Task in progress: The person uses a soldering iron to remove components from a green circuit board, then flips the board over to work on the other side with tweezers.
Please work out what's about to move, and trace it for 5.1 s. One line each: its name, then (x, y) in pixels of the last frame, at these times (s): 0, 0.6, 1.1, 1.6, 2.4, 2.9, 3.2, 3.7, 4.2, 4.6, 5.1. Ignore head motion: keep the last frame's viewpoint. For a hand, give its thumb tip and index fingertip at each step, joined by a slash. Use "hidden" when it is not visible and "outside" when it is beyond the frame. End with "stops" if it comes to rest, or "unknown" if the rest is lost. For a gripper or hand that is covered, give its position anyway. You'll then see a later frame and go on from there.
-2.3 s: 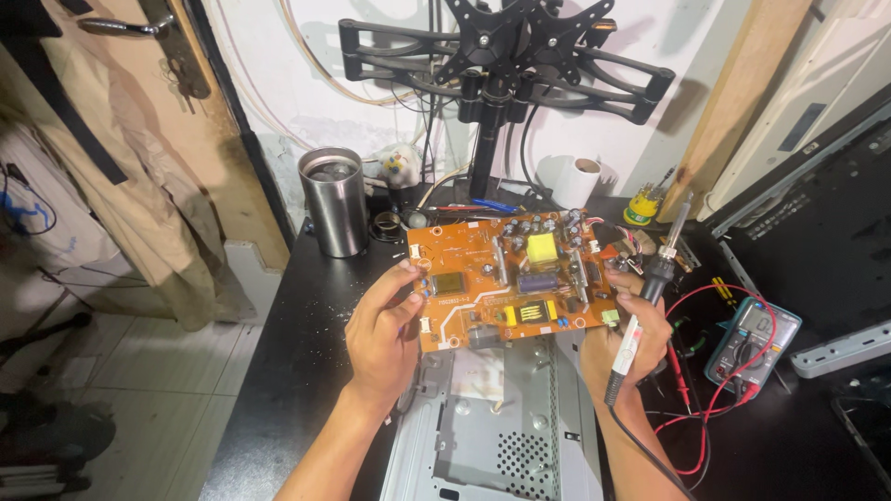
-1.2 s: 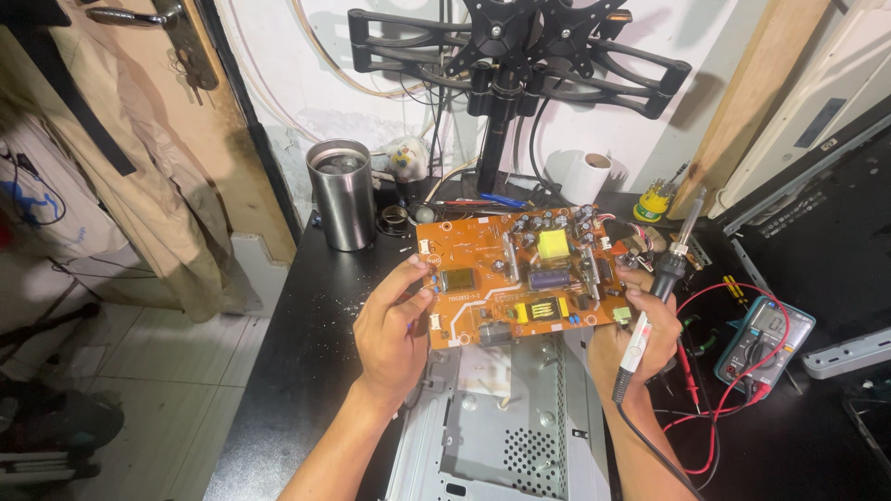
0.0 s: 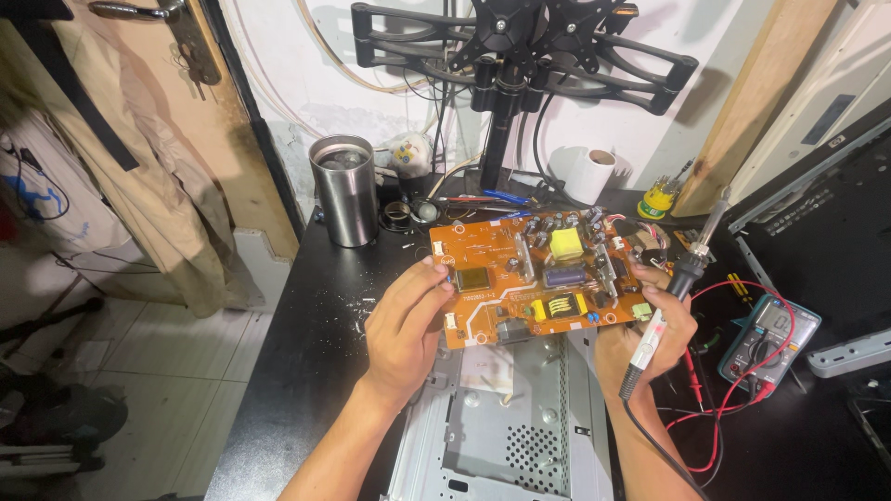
orange and green circuit board: (537, 277) (538, 277) (535, 275) (523, 276) (522, 276) (520, 276) (517, 276) (509, 274) (504, 275) (512, 278) (509, 283)
soldering iron: (675, 292) (680, 297) (679, 296) (659, 295) (652, 296) (650, 297) (649, 297) (641, 296) (635, 299) (645, 295) (644, 294)
left hand: (446, 295)/(446, 284) (447, 295)/(445, 288) (435, 291)/(439, 282) (433, 289)/(427, 272) (429, 285)/(420, 279) (427, 288)/(418, 282) (428, 285)/(418, 283) (430, 287)/(413, 280) (427, 285)/(409, 276) (422, 285)/(412, 282) (429, 299)/(418, 304)
right hand: (609, 288)/(653, 294) (620, 289)/(658, 301) (623, 291)/(658, 301) (618, 293)/(639, 297) (614, 291)/(628, 297) (614, 295)/(624, 296) (618, 294)/(621, 302) (601, 306)/(602, 306) (592, 299)/(597, 304) (608, 300)/(615, 304) (604, 295)/(617, 298)

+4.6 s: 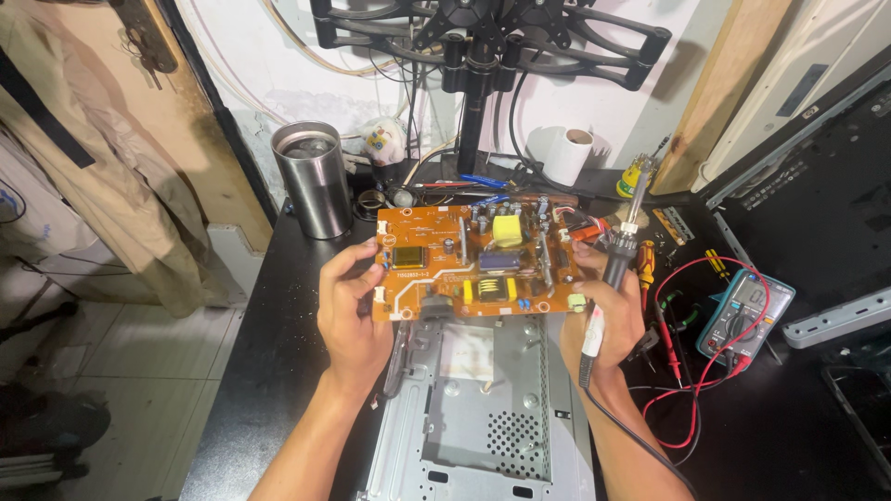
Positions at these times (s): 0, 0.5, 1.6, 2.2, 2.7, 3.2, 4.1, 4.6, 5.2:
orange and green circuit board: (479, 262) (476, 267) (482, 264) (482, 267) (481, 268) (487, 272) (498, 273) (486, 302) (115, 434)
soldering iron: (613, 273) (612, 271) (604, 275) (605, 273) (602, 272) (615, 266) (634, 263) (584, 273) (564, 261)
left hand: (389, 274)/(376, 271) (393, 288)/(379, 294) (381, 270)/(373, 261) (398, 282)/(401, 258) (398, 279)/(401, 258) (405, 282)/(400, 270) (419, 277)/(416, 261) (415, 292)/(407, 273) (435, 262)/(434, 260)
right hand: (577, 280)/(582, 283) (574, 274)/(586, 277) (576, 274)/(588, 265) (572, 261)/(590, 252) (569, 262)/(585, 250) (570, 258)/(597, 248) (588, 256)/(613, 244) (556, 277)/(566, 259) (546, 259)/(541, 248)

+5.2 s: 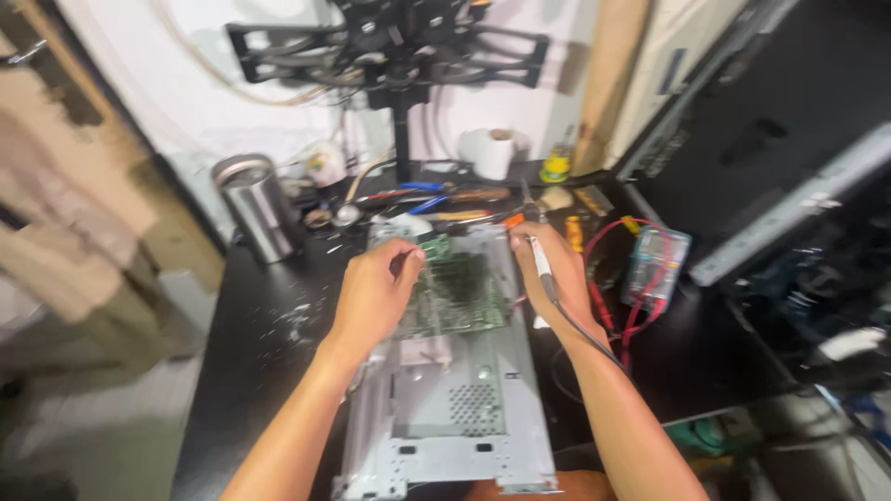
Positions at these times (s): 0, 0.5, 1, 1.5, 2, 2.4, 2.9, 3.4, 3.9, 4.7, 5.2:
orange and green circuit board: (445, 292) (445, 292) (445, 292) (445, 292) (445, 292) (445, 292) (445, 292) (463, 276) (473, 280) (465, 224) (434, 184)
soldering iron: (536, 246) (528, 204) (500, 217) (454, 182) (446, 209) hidden hidden hidden hidden hidden hidden
metal tweezers: hidden hidden hidden hidden hidden hidden hidden hidden (561, 278) (568, 206) hidden
small red solder spool: hidden hidden hidden (407, 339) (396, 336) (460, 283) (461, 225) (559, 239) (548, 263) stops
left hand: (417, 256)/(416, 254) (439, 255)/(438, 255) (430, 320)/(420, 341) (426, 351)/(421, 322) (414, 337)/(416, 318) (482, 294)/(472, 281) (461, 203)/(451, 208) (450, 309)/(424, 226) (454, 333)/(454, 234) (452, 277)/(451, 206) (408, 196)/(329, 176)
right hand: (519, 246)/(514, 236) (513, 200)/(514, 181) (498, 203)/(485, 209) (440, 175)/(440, 183) (437, 227)/(440, 222) (557, 188)/(553, 195) (463, 241)/(463, 209) (548, 246)/(558, 227) (573, 255)/(568, 247) (563, 196)/(552, 197) (506, 199)/(520, 196)

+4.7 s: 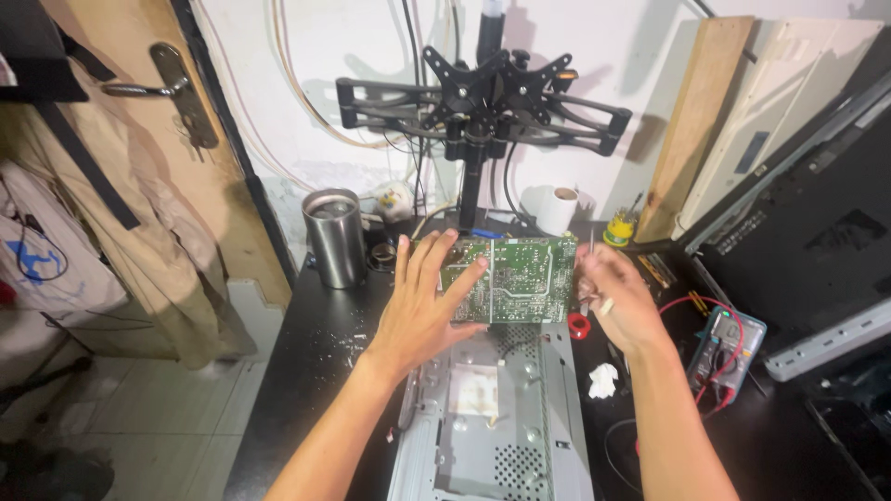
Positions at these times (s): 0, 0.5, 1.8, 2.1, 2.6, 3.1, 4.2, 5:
orange and green circuit board: (498, 280) (470, 242) (391, 303) (394, 296) (403, 288) (397, 296) (397, 300) (390, 289)
metal tweezers: (593, 267) hidden (468, 268) (498, 267) (475, 271) (461, 288) (460, 302) (448, 315)
left hand: (480, 328)/(484, 262) (444, 250)/(372, 227) (323, 268)/(405, 241) (318, 273)/(391, 245) (349, 281)/(410, 269) (335, 266)/(396, 252) (345, 261)/(398, 257) (350, 269)/(409, 261)
right hand: (588, 257)/(578, 257) (535, 258)/(547, 256) (475, 255)/(457, 241) (472, 260)/(463, 232) (451, 287)/(443, 280) (439, 306)/(439, 293) (439, 314)/(439, 308) (423, 319)/(415, 302)

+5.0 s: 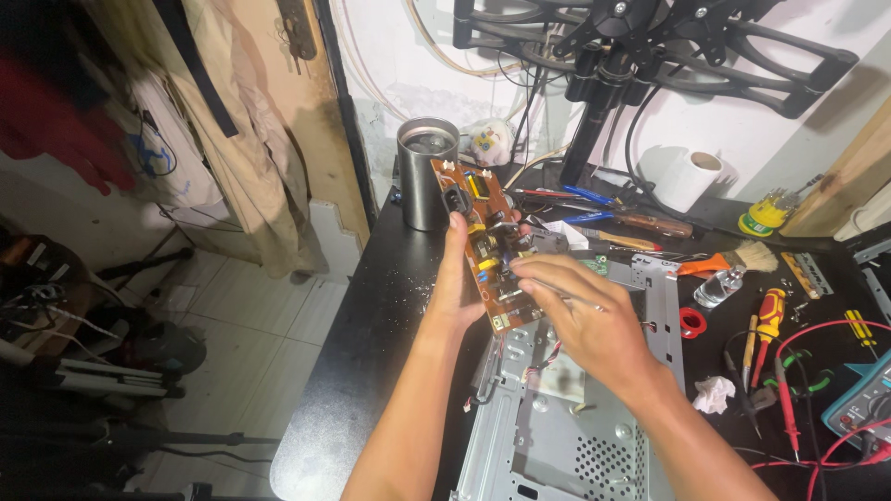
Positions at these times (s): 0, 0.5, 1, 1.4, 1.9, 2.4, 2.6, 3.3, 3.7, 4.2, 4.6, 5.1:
orange and green circuit board: (487, 244) (481, 244) (481, 233) (482, 235) (482, 235) (477, 236) (472, 243) (492, 254) (492, 259) stops
metal tweezers: (560, 291) (554, 297) (551, 298) (549, 299) (547, 301) (556, 299) (584, 280) (589, 262) (580, 272) (578, 281) (590, 274) (593, 280)
left hand: (448, 214)/(513, 214) (452, 216)/(495, 209) (484, 226)/(463, 189) (487, 229)/(445, 197) (488, 228)/(440, 198) (464, 227)/(472, 197) (425, 209)/(492, 200) (425, 210)/(497, 208) (424, 215)/(498, 206) (428, 215)/(497, 208) (428, 216)/(500, 207) (425, 218)/(494, 215)
right hand: (528, 289)/(522, 267) (524, 289)/(523, 270) (525, 283)/(524, 261) (523, 284)/(522, 263) (522, 286)/(522, 264) (524, 288)/(525, 265) (551, 278)/(544, 259) (558, 263)/(556, 252) (549, 281)/(549, 266) (542, 284)/(538, 271) (561, 277)/(555, 264) (562, 283)/(557, 272)

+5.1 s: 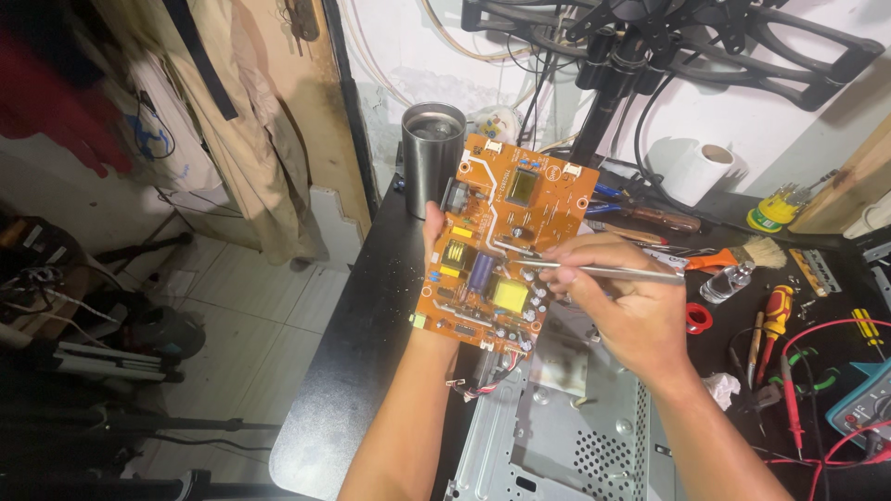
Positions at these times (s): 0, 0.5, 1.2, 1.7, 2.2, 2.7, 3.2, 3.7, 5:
orange and green circuit board: (504, 249) (505, 253) (504, 250) (499, 249) (483, 234) (480, 243) (497, 244) (512, 247) (653, 187)
metal tweezers: (601, 270) (592, 295) (591, 296) (598, 285) (633, 252) (605, 269) (600, 259) hidden hidden
left hand: (431, 205)/(501, 203) (430, 204)/(499, 201) (429, 203)/(495, 196) (426, 203)/(496, 192) (406, 197)/(497, 175) (404, 195)/(512, 170) (416, 199)/(528, 189) (457, 206)/(547, 212) (446, 211)/(515, 175)
right hand: (570, 273)/(565, 262) (547, 291)/(544, 279) (546, 288)/(543, 277) (556, 288)/(565, 272) (599, 252)/(606, 240) (570, 279)/(568, 268) (589, 257)/(575, 244) (551, 300)/(550, 263) (699, 220)/(653, 202)

